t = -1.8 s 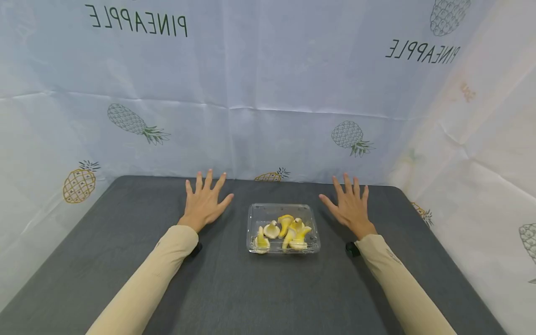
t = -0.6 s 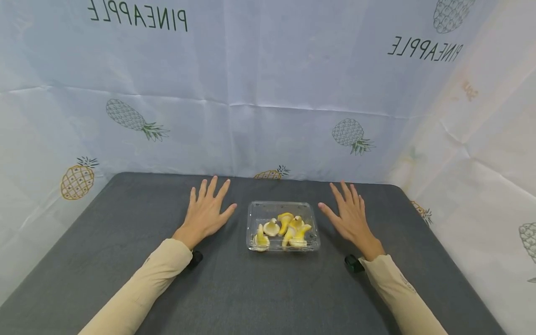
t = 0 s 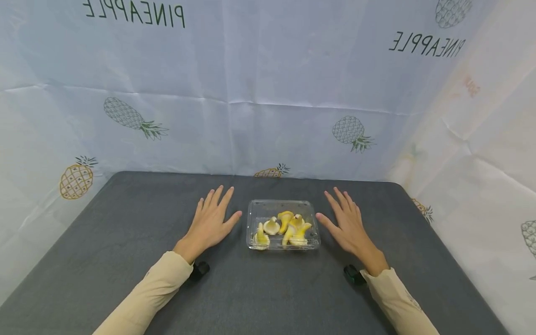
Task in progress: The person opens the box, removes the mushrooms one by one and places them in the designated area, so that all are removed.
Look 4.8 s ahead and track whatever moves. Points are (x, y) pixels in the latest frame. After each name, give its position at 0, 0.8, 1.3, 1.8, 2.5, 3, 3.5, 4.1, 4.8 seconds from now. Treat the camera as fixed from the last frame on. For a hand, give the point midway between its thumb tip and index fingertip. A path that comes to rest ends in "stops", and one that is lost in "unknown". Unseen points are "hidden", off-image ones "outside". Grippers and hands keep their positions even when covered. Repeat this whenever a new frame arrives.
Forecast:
right hand: (323, 205) (322, 222) (316, 229) (313, 229) stops

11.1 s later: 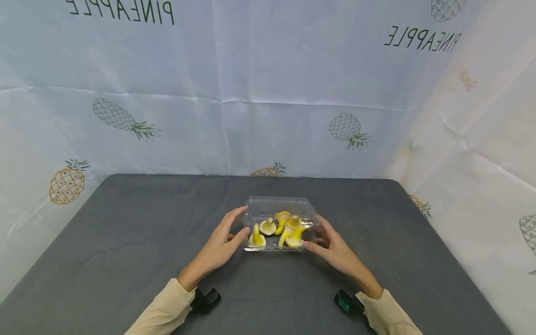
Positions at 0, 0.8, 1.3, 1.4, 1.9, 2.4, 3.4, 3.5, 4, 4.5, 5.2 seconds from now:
left hand: (248, 219) (246, 199) (249, 197) (249, 198) (248, 204) (248, 209) (258, 231) (258, 232) (259, 239) (257, 242) (246, 236)

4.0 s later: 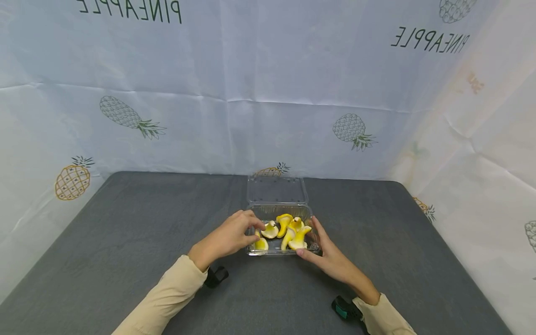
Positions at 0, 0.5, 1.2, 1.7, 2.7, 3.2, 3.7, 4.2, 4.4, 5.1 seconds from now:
yellow chanterelle mushroom: (260, 242) (260, 241) (255, 230) (251, 228) (248, 229) (242, 225) (224, 210) (215, 202) (211, 201) (205, 203)
left hand: (262, 238) (260, 242) (250, 235) (244, 236) (245, 231) (239, 227) (220, 211) (211, 204) (206, 202) (201, 203)

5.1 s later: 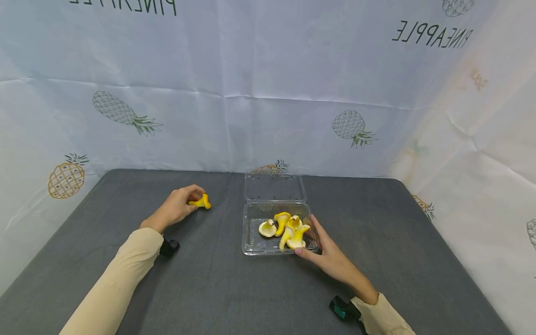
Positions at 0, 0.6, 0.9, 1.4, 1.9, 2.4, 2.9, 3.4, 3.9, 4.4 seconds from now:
left hand: (198, 202) (197, 202) (195, 202) (193, 199) (202, 201) (220, 204) (238, 210) (256, 216) (270, 226) (273, 229)

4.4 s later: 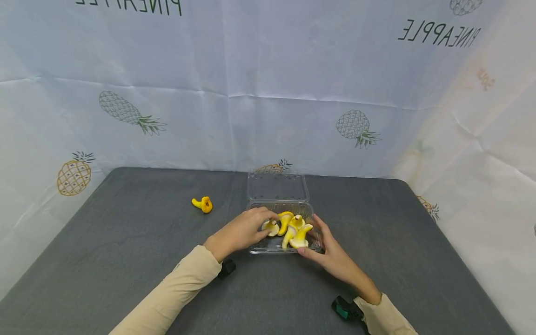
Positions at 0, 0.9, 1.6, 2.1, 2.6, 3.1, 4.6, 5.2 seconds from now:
yellow chanterelle mushroom: (271, 227) (272, 227) (260, 218) (251, 216) (248, 216) (248, 216) (208, 215) (199, 221)
left hand: (275, 229) (271, 230) (257, 221) (247, 220) (247, 214) (250, 217) (211, 219) (201, 221)

